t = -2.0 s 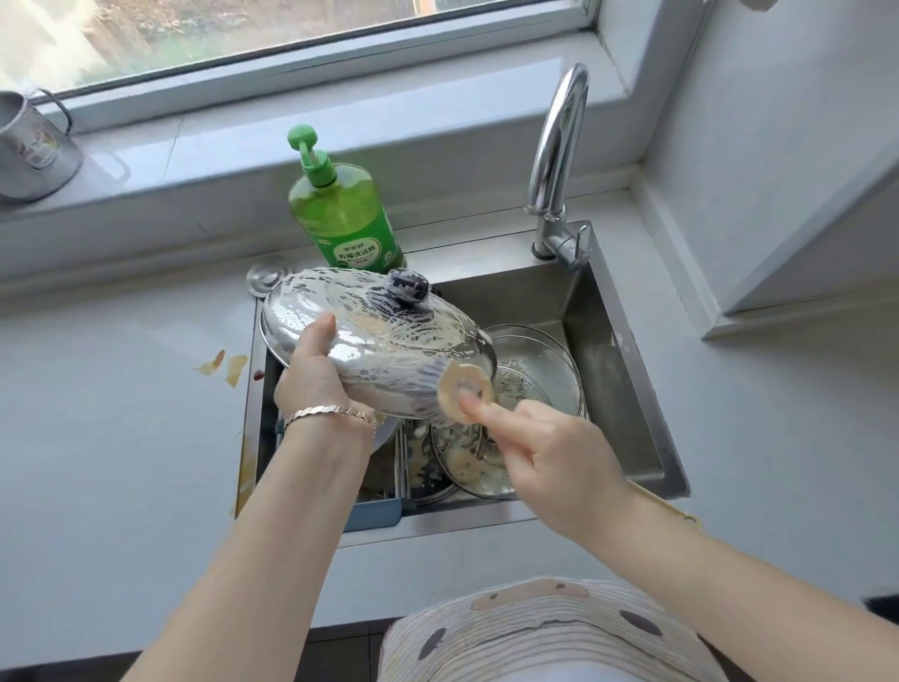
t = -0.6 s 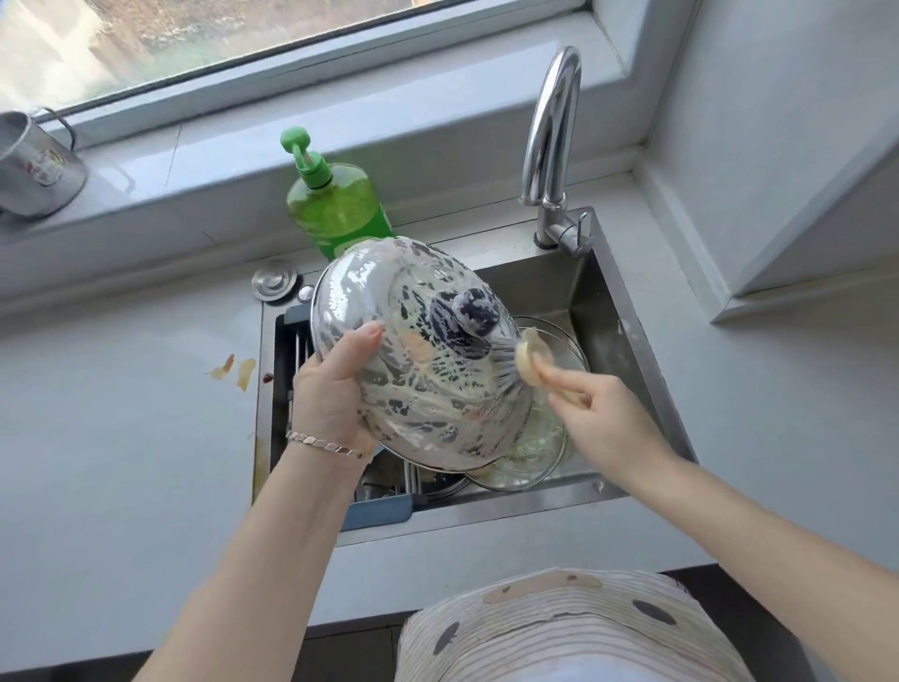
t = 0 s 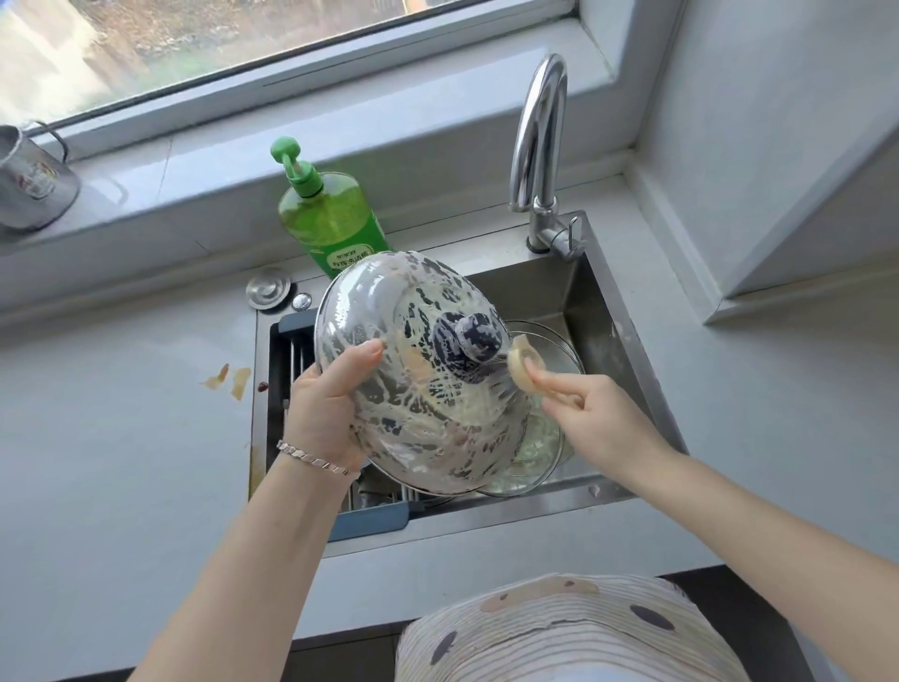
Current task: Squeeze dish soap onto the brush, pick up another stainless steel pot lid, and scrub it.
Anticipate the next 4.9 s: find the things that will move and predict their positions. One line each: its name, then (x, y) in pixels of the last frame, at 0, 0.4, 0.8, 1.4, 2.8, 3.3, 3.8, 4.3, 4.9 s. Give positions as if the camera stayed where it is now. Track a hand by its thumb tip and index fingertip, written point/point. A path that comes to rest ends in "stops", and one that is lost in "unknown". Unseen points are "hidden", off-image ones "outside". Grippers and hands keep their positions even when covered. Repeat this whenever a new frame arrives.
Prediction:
long-handled beige dish brush: (524, 366) (535, 341) (557, 371) (588, 385) (590, 371) (534, 364) (402, 232) (320, 213) (344, 295)
steel pot lid with black knob: (426, 371) (440, 388) (421, 373) (439, 362) (483, 376) (458, 366) (463, 376) stops
left hand: (388, 346)/(392, 343) (397, 351)/(410, 349) (384, 347)/(402, 338) (452, 348)/(442, 352) (506, 441)/(528, 406) (486, 384)/(492, 381) (279, 143)/(283, 113) (308, 134)/(318, 167) (284, 275)/(264, 264)
right hand: (538, 396)/(512, 359) (550, 370)/(526, 335) (565, 398)/(550, 361) (601, 408)/(583, 377) (594, 397)/(584, 367) (540, 392)/(531, 364) (401, 240)/(401, 248) (336, 226)/(327, 233) (359, 298)/(357, 318)

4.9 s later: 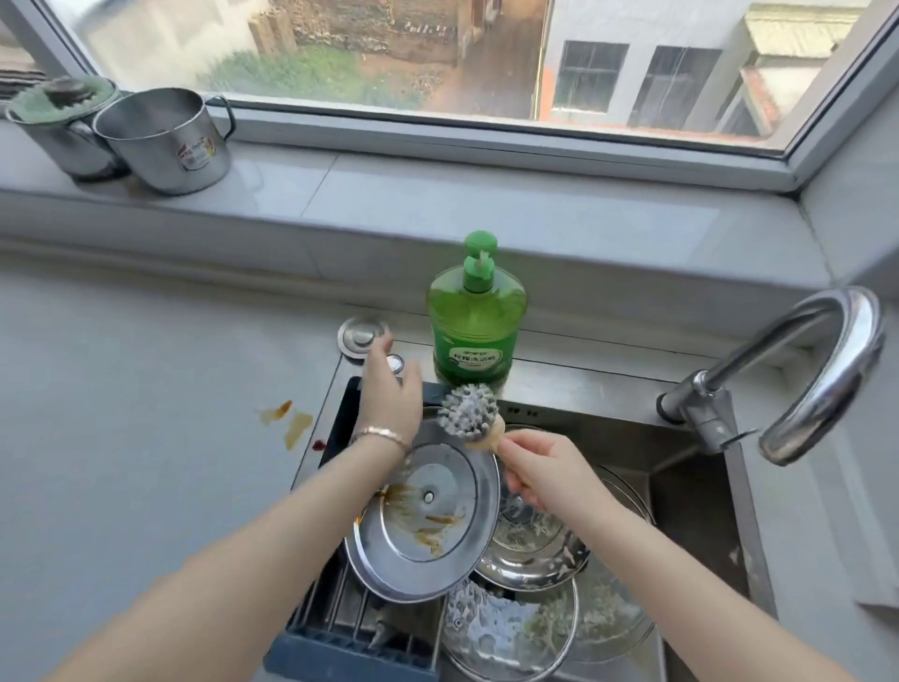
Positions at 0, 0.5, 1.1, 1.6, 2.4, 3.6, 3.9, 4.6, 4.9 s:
long-handled beige dish brush: (478, 423) (516, 519) (653, 552) (704, 595) (672, 606) (680, 597) (669, 588) (585, 649) (576, 623)
steel pot lid with white knob: (424, 502) (419, 499) (557, 564) (589, 603) (628, 665) outside outside outside outside
left hand: (411, 362)/(391, 337) (391, 571)/(389, 563) (495, 529)/(517, 502) (500, 530)/(508, 519) (513, 656)/(536, 583) outside/(570, 616) outside/(592, 664) outside/(579, 623) outside/(586, 615)
right hand: (495, 437)/(481, 455) (532, 534)/(519, 555) (673, 577)/(661, 604) (745, 632)/(708, 575) (698, 645)/(657, 586) (702, 645)/(671, 581) (695, 640)/(660, 575) outside/(565, 643) outside/(564, 615)

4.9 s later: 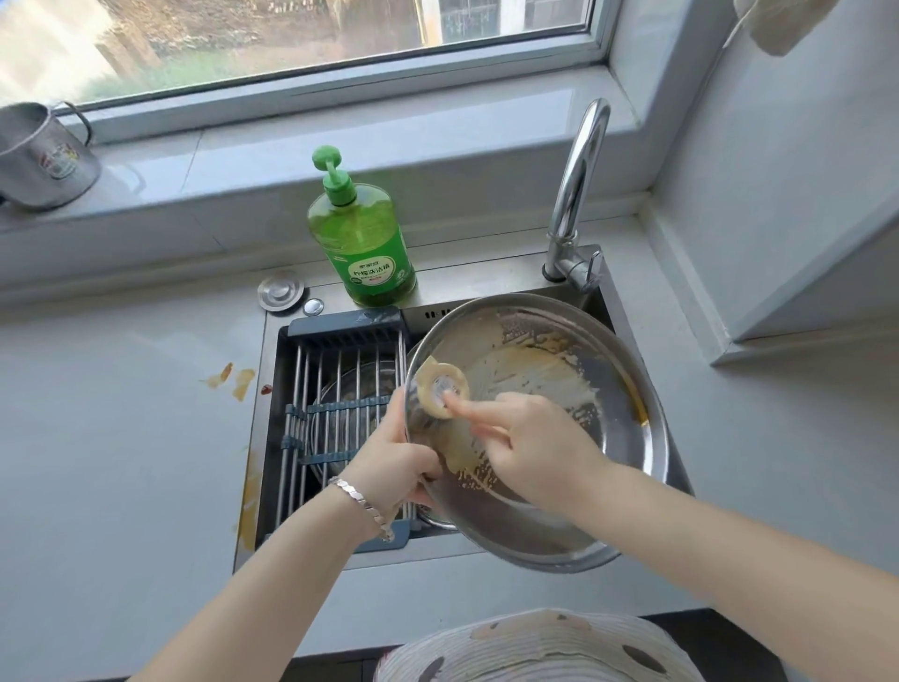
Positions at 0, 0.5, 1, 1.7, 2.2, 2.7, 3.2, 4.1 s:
long-handled beige dish brush: (441, 388) (435, 470) (425, 431) (493, 364) (463, 397) (445, 458) (501, 418) (504, 441)
steel pot lid with white knob: (534, 429) (476, 374) (483, 393) (446, 370) (453, 383) (422, 353) (409, 359) (422, 389)
left hand: (435, 471)/(458, 390) (371, 348)/(386, 336) (383, 344)/(397, 377) (332, 350)/(347, 392) (342, 350)/(347, 404) (311, 337)/(319, 383) (299, 342)/(313, 390) (318, 349)/(317, 404)
right hand: (476, 421)/(431, 385) (488, 506)/(437, 486) (476, 466)/(428, 449) (523, 394)/(481, 367) (506, 421)/(460, 402) (496, 497)/(452, 486) (531, 431)/(497, 409) (533, 450)/(490, 426)

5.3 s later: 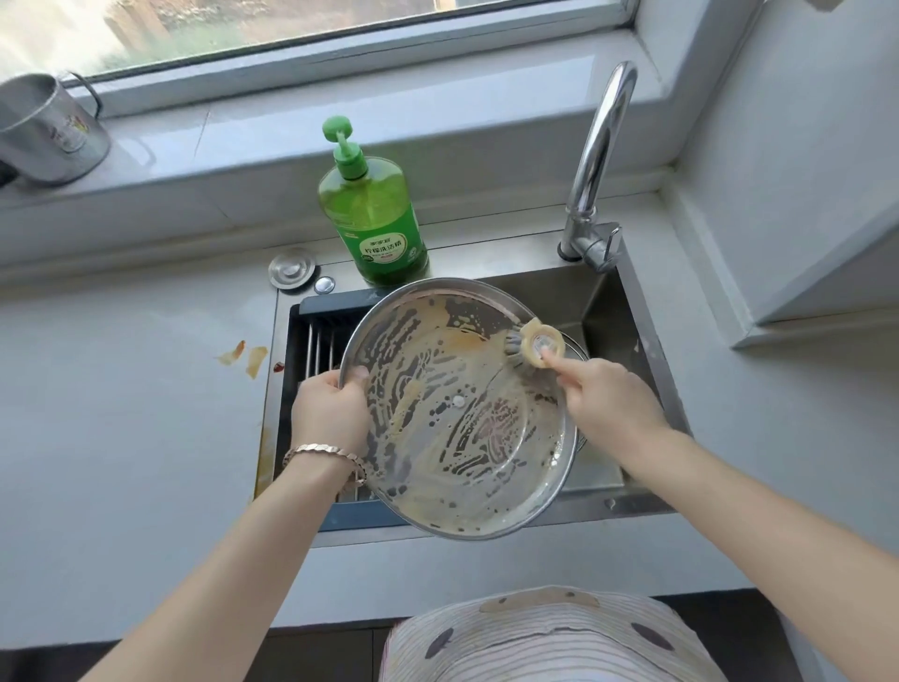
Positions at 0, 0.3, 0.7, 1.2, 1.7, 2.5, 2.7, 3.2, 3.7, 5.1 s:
long-handled beige dish brush: (541, 345) (541, 350) (531, 316) (481, 310) (622, 373) (628, 303) (523, 336) (549, 301) (505, 346) (457, 360)
steel pot lid with white knob: (458, 406) (461, 403) (476, 407) (515, 416) (449, 376) (499, 350) (496, 393) (494, 396) (490, 389) (453, 383)
left hand: (359, 363)/(356, 401) (364, 357)/(368, 395) (383, 367)/(387, 388) (415, 385)/(421, 405) (374, 418)/(367, 412) (517, 398)/(508, 421) (515, 390)/(497, 405) (500, 407)/(501, 402) (496, 395)/(495, 368) (389, 302)/(428, 330)
right hand: (562, 370)/(532, 342) (563, 369)/(536, 343) (547, 338)/(527, 310) (499, 341)/(476, 308) (590, 378)/(598, 392) (615, 314)/(610, 306) (546, 362)/(520, 315) (563, 327)/(540, 288) (524, 378)/(497, 333) (485, 390)/(440, 352)

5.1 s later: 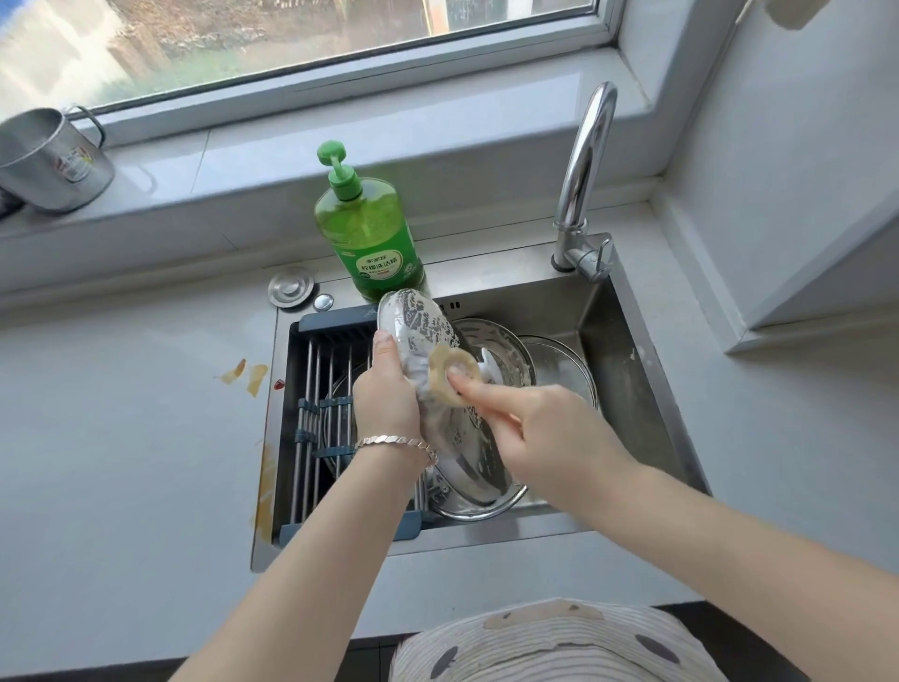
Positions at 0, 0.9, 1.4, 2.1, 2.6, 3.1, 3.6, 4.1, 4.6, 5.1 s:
long-handled beige dish brush: (451, 375) (495, 388) (462, 411) (509, 399) (500, 394) (547, 429) (519, 352) (507, 363) (553, 324) (471, 395)
steel pot lid with white knob: (448, 398) (422, 394) (386, 369) (384, 352) (417, 393) (422, 414) (467, 446) (468, 462) (468, 386) (426, 377)
left hand: (383, 321)/(422, 347) (318, 346)/(372, 365) (284, 344)/(332, 358) (259, 338)/(312, 320) (306, 332)/(355, 335) (327, 328)/(360, 354) (397, 331)/(416, 362) (405, 341)/(417, 375) (475, 410)/(465, 401) (423, 370)/(402, 372)
right hand: (479, 405)/(434, 369) (515, 413)/(488, 386) (478, 435)/(446, 409) (529, 421)/(497, 397) (519, 419)/(490, 391) (557, 440)/(531, 417) (487, 401)/(505, 400) (493, 411)/(522, 417) (500, 339)/(507, 360) (497, 430)/(461, 376)

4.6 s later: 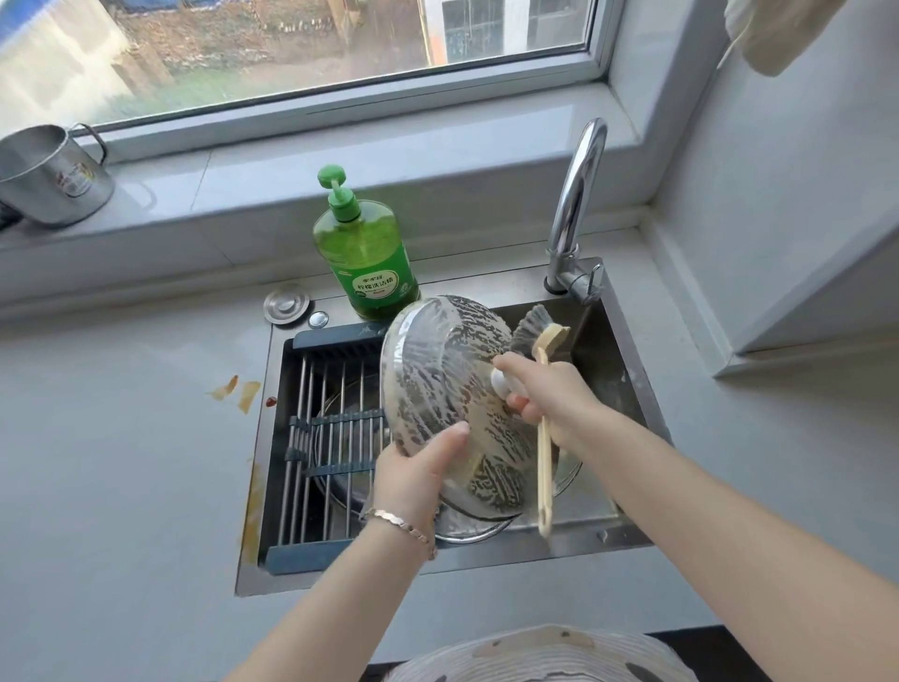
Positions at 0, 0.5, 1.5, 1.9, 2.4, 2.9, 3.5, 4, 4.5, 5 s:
long-handled beige dish brush: (545, 346) (464, 417) (491, 417) (513, 399) (531, 382) (522, 375) (546, 357) (531, 383) (517, 389) (534, 370)
steel pot lid with white knob: (461, 406) (420, 397) (390, 376) (391, 372) (417, 393) (430, 420) (435, 423) (404, 413) (437, 435) (468, 428)
left hand: (468, 430)/(457, 422) (417, 390)/(396, 391) (374, 371)/(370, 363) (367, 367)/(361, 358) (392, 391)/(390, 381) (400, 423)/(401, 398) (406, 434)/(412, 397) (386, 402)/(386, 394) (423, 428)/(413, 410) (465, 420)/(459, 408)
right hand: (493, 360)/(500, 381) (489, 451)/(454, 397) (511, 445)/(483, 404) (519, 431)/(494, 391) (545, 411)/(519, 372) (540, 401)/(520, 358) (556, 376)/(537, 349) (547, 413)/(525, 370) (530, 418)/(513, 381) (539, 392)/(524, 355)

